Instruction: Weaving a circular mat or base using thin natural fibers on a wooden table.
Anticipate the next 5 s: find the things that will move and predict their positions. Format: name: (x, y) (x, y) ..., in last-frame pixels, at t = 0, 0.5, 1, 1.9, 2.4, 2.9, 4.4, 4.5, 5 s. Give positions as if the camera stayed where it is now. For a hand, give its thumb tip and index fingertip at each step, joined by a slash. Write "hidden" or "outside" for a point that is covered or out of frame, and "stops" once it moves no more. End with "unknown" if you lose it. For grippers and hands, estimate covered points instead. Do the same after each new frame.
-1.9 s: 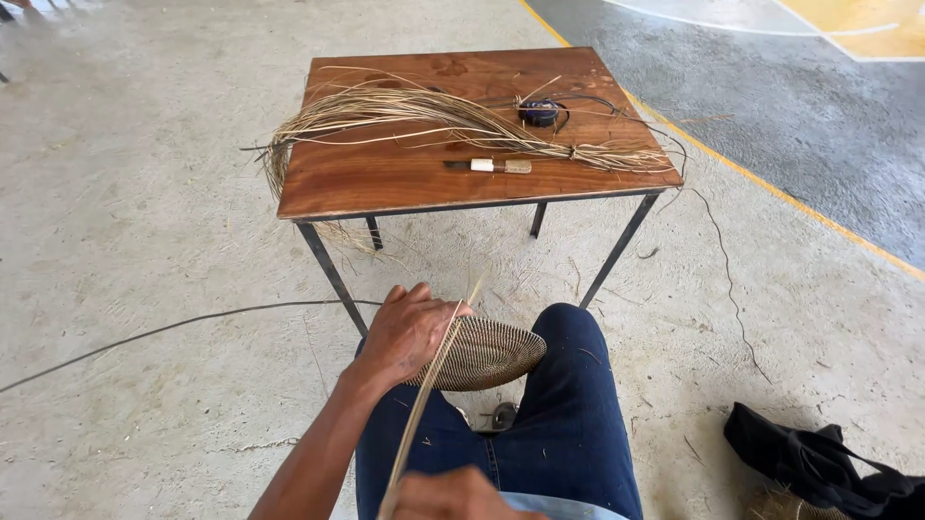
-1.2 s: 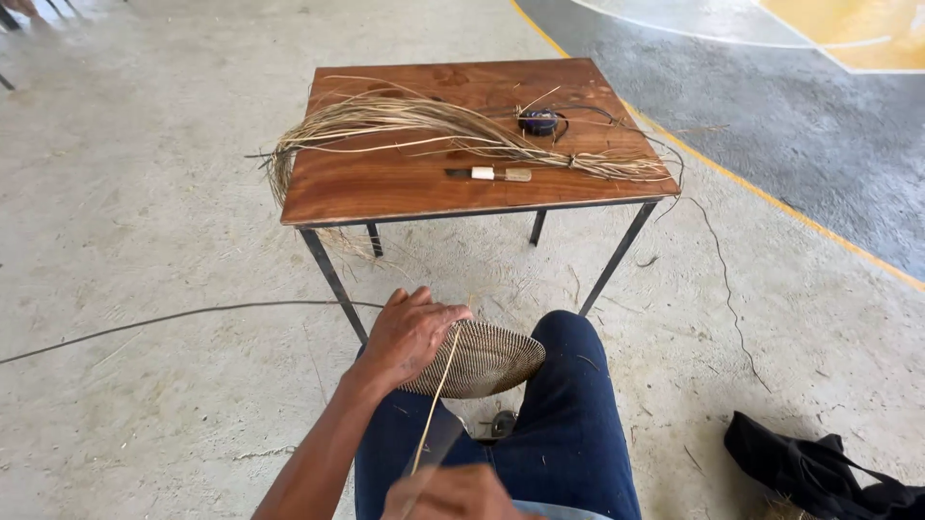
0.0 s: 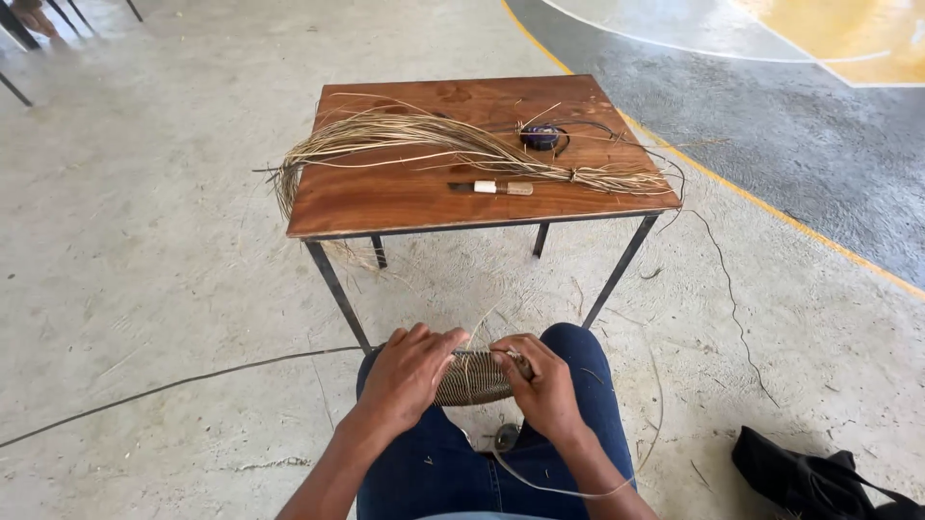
oval woven mat: (462, 377) (446, 379) (438, 373) (435, 379) (457, 380) (458, 373) stops
pale weaving fiber strand: (622, 485) (464, 431) (462, 431) (462, 452) (466, 429) (552, 405) (488, 300) (487, 298) (385, 369)
blue-handled awl: (520, 364) (498, 372) (496, 362) (486, 371) (512, 373) (503, 358) hidden hidden (446, 337)
long dark core strand: (181, 381) (248, 467) (275, 484) (340, 505) (304, 472) (239, 444) (232, 425) (245, 424) (257, 420)
left hand: (449, 361)/(463, 332) (421, 388)/(401, 397) (428, 392)/(409, 402) (424, 404)/(415, 413) (449, 381)/(444, 364) (459, 354)/(453, 348) (449, 341)/(469, 317) (447, 343)/(465, 320) (448, 356)/(450, 354)
right hand: (495, 355)/(493, 344) (470, 367)/(476, 362) (463, 362)/(474, 355) (452, 375)/(481, 363) (482, 376)/(487, 361) (476, 350)/(480, 343) (458, 359)/(461, 342) (460, 354)/(462, 339) (432, 340)/(426, 316)

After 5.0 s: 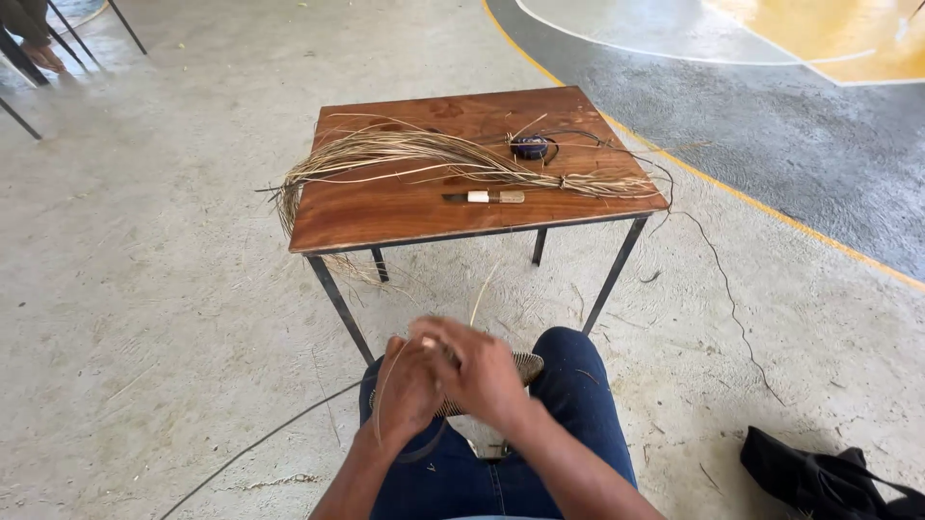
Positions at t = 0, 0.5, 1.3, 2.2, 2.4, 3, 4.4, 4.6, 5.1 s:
pale weaving fiber strand: (383, 383) (470, 362) (505, 363) (472, 337) (484, 330) (464, 329) (525, 375) (457, 327) (437, 395)
blue-handled awl: (441, 350) (522, 341) (499, 336) (494, 354) (496, 352) (496, 352) hidden hidden hidden
long dark core strand: (260, 441) (260, 454) (255, 458) (250, 455) (247, 452) (243, 440) stops
left hand: (445, 370)/(447, 368) (448, 367)/(450, 343) (448, 371)/(450, 360) (452, 359)/(449, 355) (452, 360)/(449, 357) (441, 358)/(461, 339) (440, 353)/(460, 337) (443, 354)/(462, 333) (438, 344)/(455, 329)
right hand: (428, 353)/(421, 330) (490, 338)/(485, 330) (469, 334)/(469, 330) (474, 348)/(478, 337) (472, 345)/(475, 346) (474, 349)/(474, 339) (430, 431)/(421, 399) (454, 386)/(448, 369) (459, 424)/(456, 398)

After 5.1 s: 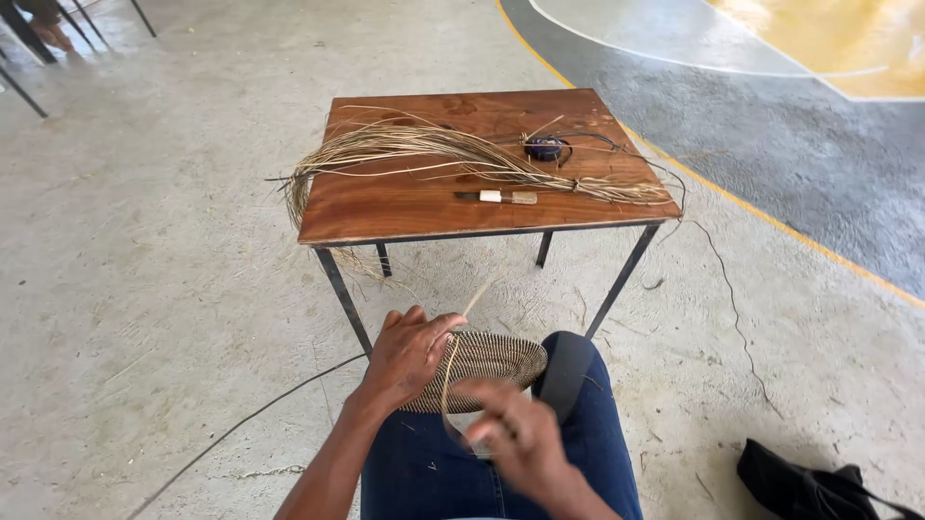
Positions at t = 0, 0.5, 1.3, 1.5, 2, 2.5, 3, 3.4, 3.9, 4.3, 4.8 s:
oval woven mat: (462, 370) (459, 380) (462, 378) (461, 380) (458, 375) (459, 379) (462, 389) (463, 383) stops
pale weaving fiber strand: (447, 390) (574, 493) (478, 336) (467, 322) (482, 308) (485, 298) (491, 299) (432, 370) (487, 361) (506, 362) (495, 362)
blue-handled awl: hidden hidden (486, 310) (497, 317) (479, 322) (459, 327) (437, 333) (501, 335) (499, 339) hidden hidden
long dark core strand: (243, 422) (255, 432) (228, 405) (234, 415) (234, 419) (238, 417) (240, 424) (245, 437) (257, 442) stops
left hand: (446, 338)/(463, 324) (452, 344)/(457, 336) (453, 352)/(472, 337) (449, 351)/(470, 336) (442, 349)/(464, 326) (447, 343)/(462, 325) (455, 362)/(452, 367) (459, 363)/(457, 351) stops
right hand: (468, 420)/(466, 394) (460, 364)/(458, 345) (468, 314)/(465, 310) (475, 320)/(478, 302) (456, 372)/(452, 363) (456, 355)/(454, 346) (436, 338)/(424, 313) (471, 335)/(468, 327) (473, 333)/(474, 326) (478, 331)/(478, 328) (471, 338)/(469, 334)

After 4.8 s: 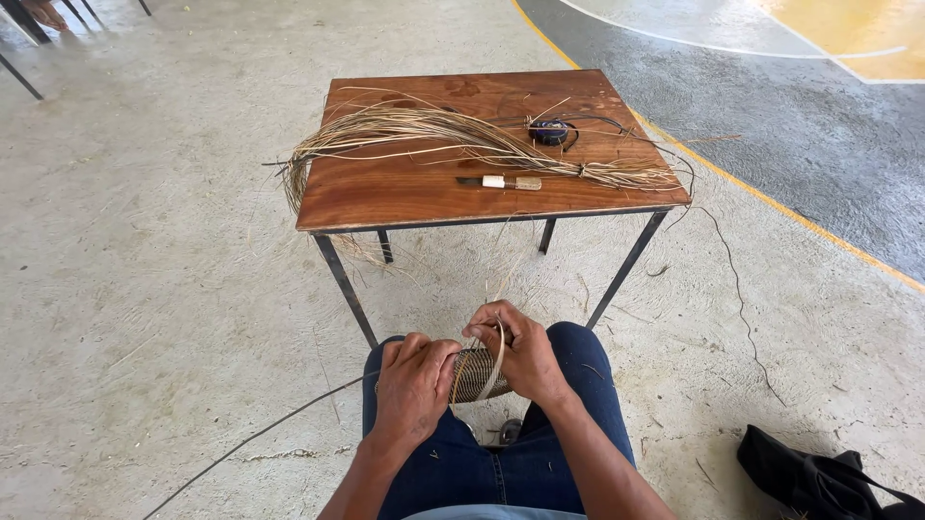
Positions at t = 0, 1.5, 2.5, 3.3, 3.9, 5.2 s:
oval woven mat: (462, 374) (468, 370) (470, 362) (468, 363) (465, 360) (488, 407)
pale weaving fiber strand: (499, 354) (478, 312) (456, 370) (465, 407) hidden (344, 358)
long dark core strand: (253, 436) (222, 416) (242, 407) (225, 408) (254, 405) hidden
left hand: (457, 360)/(458, 347) (464, 345)/(462, 343) (448, 332)/(471, 319) (448, 335)/(467, 320) (440, 325)/(453, 311) (411, 370)/(417, 361)
right hand: (474, 330)/(472, 325) (486, 320)/(487, 322) (425, 445)/(425, 422) (443, 406)/(432, 385) unknown

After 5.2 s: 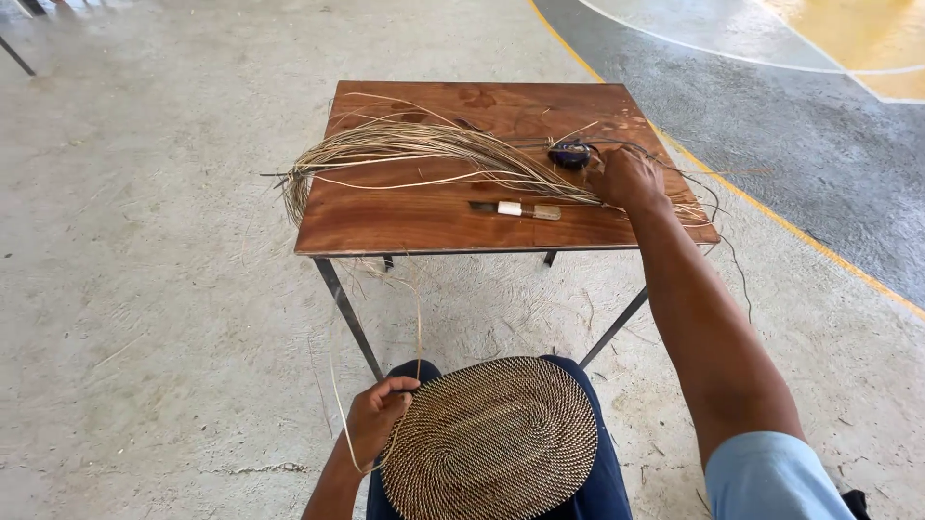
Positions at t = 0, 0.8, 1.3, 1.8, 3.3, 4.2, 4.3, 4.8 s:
oval woven mat: (488, 439) (486, 442) (488, 450) (489, 448) (489, 448) (489, 428) (490, 427) (497, 464)
blue and black tape measure: (569, 153) (618, 144) (621, 398) (553, 481) outside outside outside (534, 478)
pale weaving fiber strand: (341, 404) (369, 386) (333, 379) (333, 379) (333, 379) hidden hidden hidden
blue-handled awl: hidden hidden (657, 451) hidden hidden outside outside hidden
left hand: (410, 398)/(417, 388) (407, 403)/(414, 395) (398, 420)/(389, 403) (521, 487)/(512, 453) (463, 366)/(457, 371) (462, 356)/(462, 352) (462, 357)/(464, 353) (488, 381)/(487, 374)
right hand: (583, 176)/(598, 165) (609, 160)/(629, 134) (655, 378)/(607, 365) (560, 502)/(559, 447) outside outside outside (521, 481)/(530, 434)

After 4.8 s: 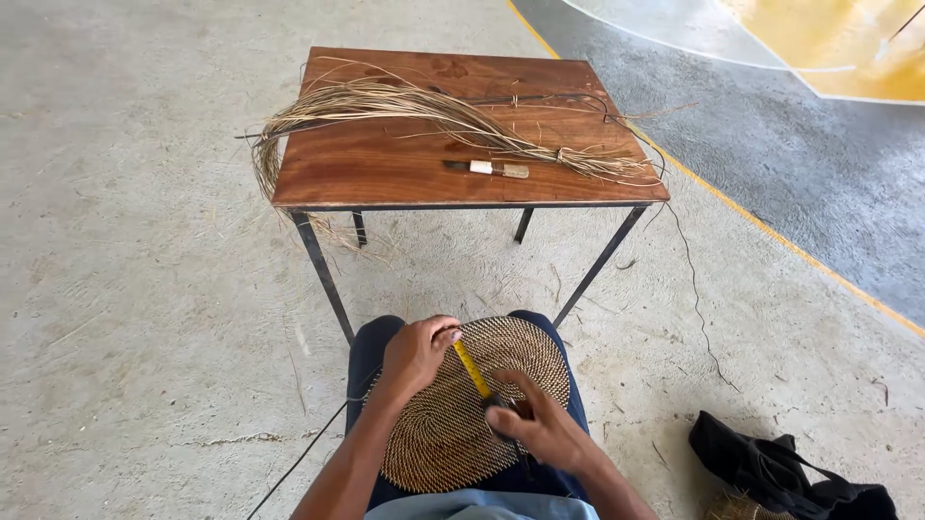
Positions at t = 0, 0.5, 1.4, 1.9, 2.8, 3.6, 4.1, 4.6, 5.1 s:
oval woven mat: (468, 403) (469, 410) (459, 397) (423, 349) (443, 357) (453, 361) (453, 363) (452, 358) (446, 359)
blue and black tape measure: (502, 413) (525, 199) (538, 131) stops
pale weaving fiber strand: hidden (260, 349) (273, 350) (286, 352) (392, 368) (534, 291) (504, 305) (527, 259) (460, 406)
blue-handled awl: hidden hidden hidden (516, 314) hidden (518, 349) hidden hidden hidden
long dark core strand: (301, 458) (312, 453) (301, 438) (193, 407) (174, 405) (166, 296) (169, 314) (168, 349) (154, 369)
left hand: (459, 332)/(458, 328) (440, 345)/(448, 320) (441, 334)/(451, 321) (512, 416)/(517, 396) (443, 332)/(449, 322) (460, 326)/(484, 309) (470, 311)/(479, 299) (457, 309)/(467, 300) (460, 309)/(460, 310)
right hand: (490, 413)/(498, 379) (503, 219)/(532, 194) (483, 313)/(475, 294) (492, 317)/(489, 309) (496, 349)/(506, 329) (497, 294)/(499, 298) (478, 328)/(490, 318) (468, 352)/(479, 339) (470, 351)/(464, 347)

